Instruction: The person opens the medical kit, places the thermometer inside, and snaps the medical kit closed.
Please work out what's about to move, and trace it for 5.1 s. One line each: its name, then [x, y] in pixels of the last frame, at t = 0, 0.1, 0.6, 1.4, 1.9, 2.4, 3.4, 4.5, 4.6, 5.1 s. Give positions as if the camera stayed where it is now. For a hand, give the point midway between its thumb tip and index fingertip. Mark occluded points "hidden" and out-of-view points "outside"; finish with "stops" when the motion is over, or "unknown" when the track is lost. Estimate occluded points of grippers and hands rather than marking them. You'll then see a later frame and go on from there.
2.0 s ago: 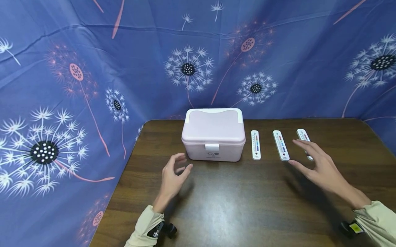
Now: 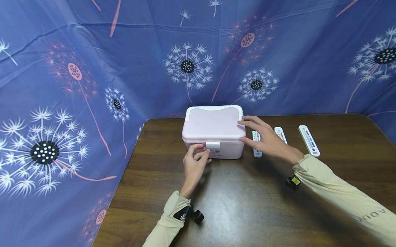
left hand: [211, 150] [211, 148] [212, 145] [212, 143] [212, 143] [211, 143] [211, 144] [213, 152] [213, 152] [202, 151]

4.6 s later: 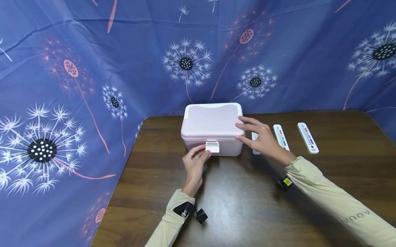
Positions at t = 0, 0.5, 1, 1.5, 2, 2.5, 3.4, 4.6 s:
left hand: [212, 149] [201, 148] [188, 138] [190, 134] [191, 135] [190, 131] [187, 121] [186, 109]
right hand: [241, 132] [241, 132] [241, 132] [242, 133] [243, 133] [244, 128] [246, 119] [246, 106]

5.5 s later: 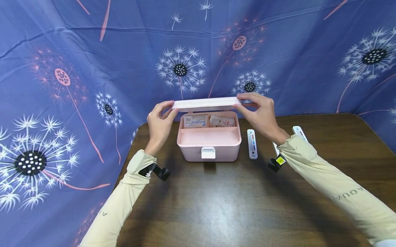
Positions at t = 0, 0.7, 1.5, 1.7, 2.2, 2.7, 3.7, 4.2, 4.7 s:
pink medical kit with hinged lid: [209, 131] [209, 128] [210, 125] [209, 124] [209, 122] stops
left hand: [178, 105] [178, 98] [179, 90] [178, 87] [179, 81] [179, 78] [184, 81] [187, 83] [187, 85]
right hand: [240, 101] [239, 93] [238, 83] [237, 80] [236, 73] [240, 69] [237, 72] [238, 74] [240, 79]

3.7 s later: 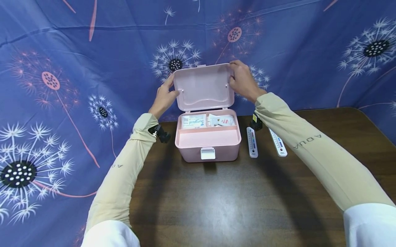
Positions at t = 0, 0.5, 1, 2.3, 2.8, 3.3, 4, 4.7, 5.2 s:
left hand: [180, 80] [182, 82] [183, 84] [179, 103] [178, 112] [176, 122] [177, 130] [182, 138] [186, 139]
right hand: [234, 69] [235, 71] [237, 77] [245, 82] [250, 90] [254, 99] [258, 110] [262, 118] [264, 126]

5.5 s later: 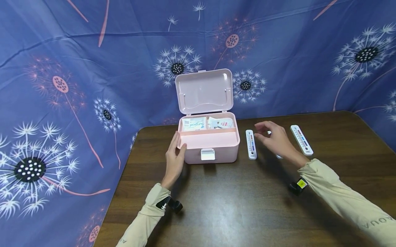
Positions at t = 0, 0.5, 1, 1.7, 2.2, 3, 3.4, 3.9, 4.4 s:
white thermometer: [251, 144] [251, 144] [251, 144] [250, 145] [250, 143] [250, 143] [252, 142] [255, 139] [256, 136]
right hand: [260, 131] [261, 136] [260, 141] [258, 151] [256, 153] [261, 153] [263, 151] [267, 148] [269, 144]

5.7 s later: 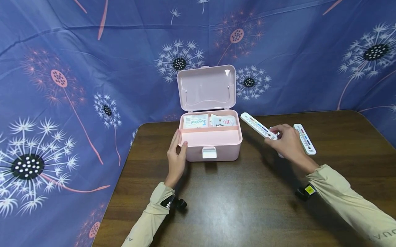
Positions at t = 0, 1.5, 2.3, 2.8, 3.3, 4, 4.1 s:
white thermometer: [259, 127] [245, 125] [234, 125] [230, 124] [227, 126] [222, 127] [221, 127]
right hand: [273, 135] [261, 132] [251, 131] [247, 130] [243, 130] [239, 130] [238, 130]

